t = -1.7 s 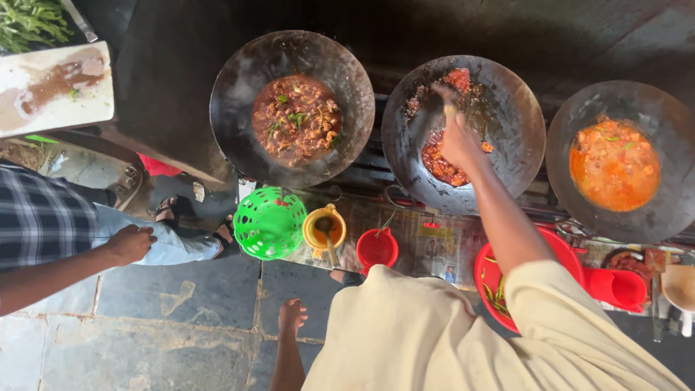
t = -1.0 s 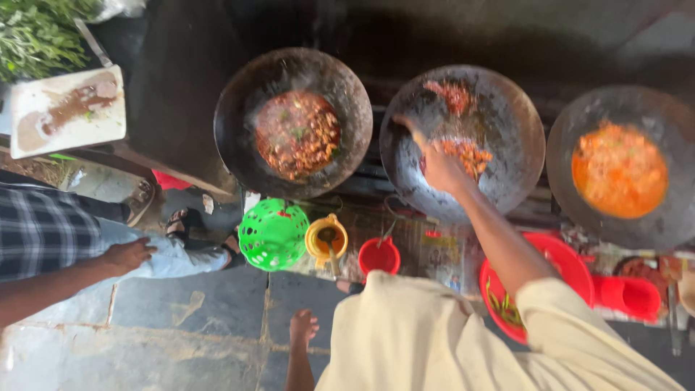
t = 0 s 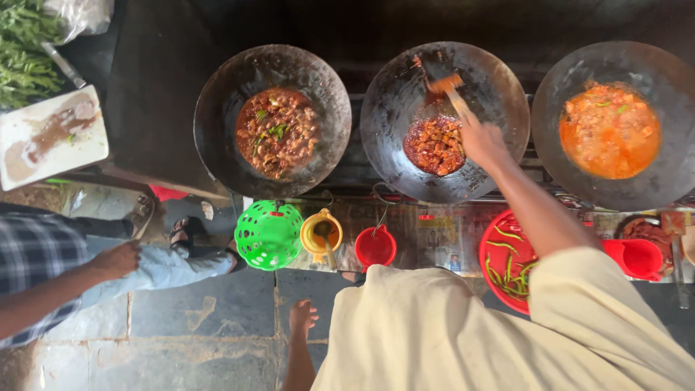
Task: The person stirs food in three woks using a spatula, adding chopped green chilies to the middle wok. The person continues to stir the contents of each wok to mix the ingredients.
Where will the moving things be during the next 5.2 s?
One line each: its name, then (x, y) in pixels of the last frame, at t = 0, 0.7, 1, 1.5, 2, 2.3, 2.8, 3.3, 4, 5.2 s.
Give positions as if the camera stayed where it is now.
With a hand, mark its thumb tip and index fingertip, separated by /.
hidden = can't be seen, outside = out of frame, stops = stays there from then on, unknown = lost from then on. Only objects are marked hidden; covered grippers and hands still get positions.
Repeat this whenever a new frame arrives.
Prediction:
long-handled metal spatula: (458, 103) (453, 145) (471, 171) (468, 150) (464, 154) (472, 152) (472, 152) (471, 154) (483, 137) (485, 203)
left hand: (313, 299)/(315, 297) (321, 320)/(322, 321) (325, 304)/(326, 303) (325, 301)/(326, 300) (328, 299)/(329, 299) (331, 294)/(332, 293) (327, 301)/(327, 299) (330, 295)/(330, 294) (337, 298)/(337, 297) (367, 300)/(362, 304)
right hand: (465, 133)/(460, 112) (466, 183)/(458, 161) (490, 186)/(474, 172) (490, 170)/(477, 162) (482, 172)/(469, 164) (484, 167)/(473, 160) (496, 169)/(484, 159) (486, 172)/(476, 161) (490, 190)/(487, 178) (461, 229)/(463, 230)

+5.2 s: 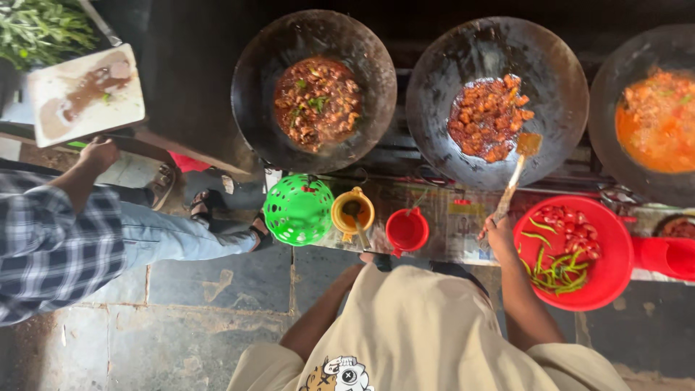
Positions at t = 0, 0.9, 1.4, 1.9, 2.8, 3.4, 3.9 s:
long-handled metal spatula: (511, 187) (490, 193) (488, 194) stops
left hand: (380, 279)/(374, 282) (366, 264)/(361, 264) (395, 269)/(390, 269) (373, 285)/(369, 286) (386, 270)/(382, 269) (377, 277)/(374, 276) (370, 277)/(366, 276)
right hand: (483, 212)/(485, 214) (487, 228)/(486, 226) (487, 229)/(485, 229) (483, 237)/(481, 235) (483, 239)/(483, 236) (481, 237)/(480, 233) (479, 233)/(478, 230)

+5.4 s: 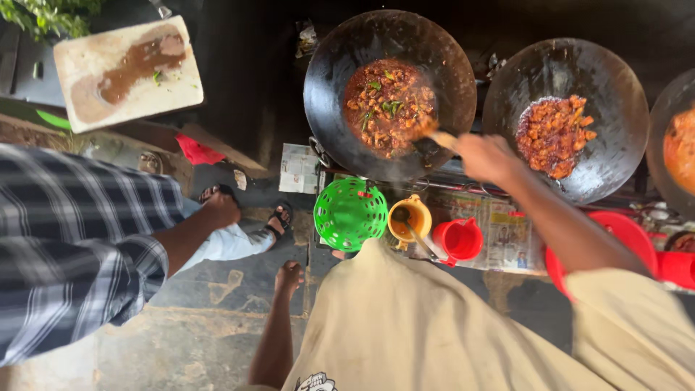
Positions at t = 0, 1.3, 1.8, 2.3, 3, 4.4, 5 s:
long-handled metal spatula: (443, 139) (396, 145) (441, 147) (394, 85) (402, 105) (460, 137) (466, 152)
left hand: (302, 260)/(303, 258) (298, 273)/(299, 273) (296, 291)/(300, 294) (291, 260)/(293, 260) (279, 284)/(279, 285) (287, 298)/(289, 299) (287, 284)/(289, 283)
right hand: (471, 160)/(462, 150) (425, 153)/(413, 151) (464, 147)/(451, 143) (416, 105)/(408, 96) (441, 128)/(428, 122) (494, 142)/(478, 138) (493, 149)/(478, 145)

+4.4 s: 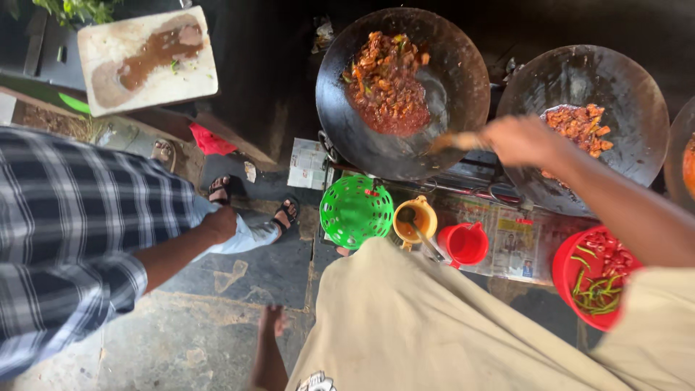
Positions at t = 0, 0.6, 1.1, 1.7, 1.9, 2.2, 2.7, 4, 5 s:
long-handled metal spatula: (467, 141) (472, 156) (455, 163) (387, 93) (415, 85) (419, 55) (412, 64) (437, 106) (407, 63)
left hand: (284, 291)/(285, 291) (284, 277)/(287, 276) (284, 293)/(286, 293) (291, 264)/(292, 265) (296, 280)/(296, 281) (296, 282)/(297, 282) (297, 279)/(297, 279) (301, 251)/(302, 250) (302, 265)/(303, 264)
right hand: (501, 148)/(485, 144) (499, 155)/(485, 150) (485, 173)/(468, 168) (397, 125)/(393, 105) (429, 110)/(424, 95) (437, 79)/(430, 64) (432, 81)/(421, 75) (444, 150)/(438, 124) (451, 64)/(431, 56)

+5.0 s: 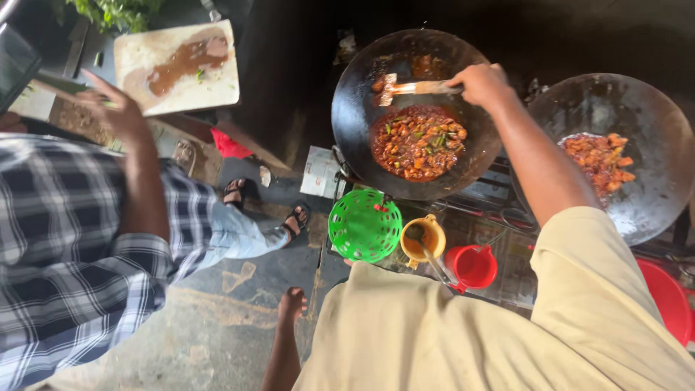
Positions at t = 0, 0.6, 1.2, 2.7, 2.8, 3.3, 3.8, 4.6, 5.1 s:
long-handled metal spatula: (427, 88) (476, 83) (509, 74) (398, 145) (411, 152) (432, 142) (458, 164) (447, 158) (428, 123)
left hand: (307, 280)/(308, 279) (291, 293)/(292, 294) (298, 312)/(301, 314) (302, 273)/(304, 272) (298, 278)/(299, 278) (297, 273)/(299, 271) (283, 303)/(285, 304) (289, 287)/(289, 287) (299, 264)/(300, 264)
right hand: (471, 92)/(452, 83) (515, 91)/(502, 85) (546, 81)/(526, 79) (422, 167)/(405, 148) (439, 172)/(423, 159) (456, 163)/(443, 156) (482, 182)/(468, 173) (465, 179)/(454, 171) (449, 157)/(439, 146)

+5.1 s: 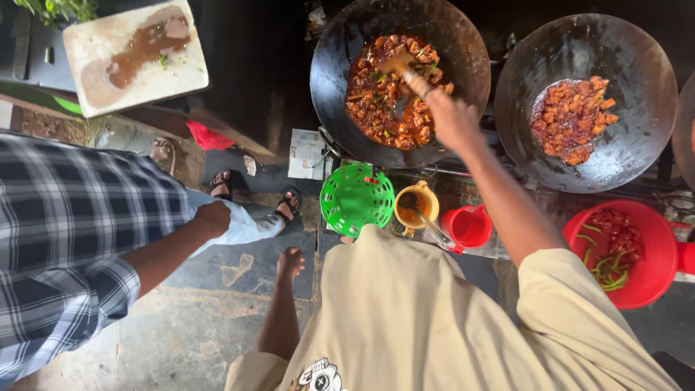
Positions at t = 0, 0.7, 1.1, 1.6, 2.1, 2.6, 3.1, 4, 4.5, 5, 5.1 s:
long-handled metal spatula: (417, 83) (438, 115) (452, 143) (428, 125) (439, 175) (477, 174) (669, 173) (599, 145) (594, 156) (612, 123) (613, 154)
left hand: (302, 247)/(304, 247) (300, 257)/(300, 256) (298, 264)/(299, 263) (319, 244)/(320, 245) (321, 241)/(322, 239) (367, 244)/(366, 244) (416, 298)/(413, 300) (409, 265)/(407, 265) (402, 270)/(402, 271) (418, 288)/(417, 292) (420, 286)/(417, 290)
right hand: (442, 117)/(431, 106) (453, 134)/(441, 126) (472, 155)/(457, 148) (451, 173)/(444, 166) (440, 219)/(440, 216) (484, 217)/(481, 210) outside/(679, 179) (626, 165)/(609, 157) (620, 175)/(604, 163) (623, 136)/(615, 129) (644, 168)/(623, 157)

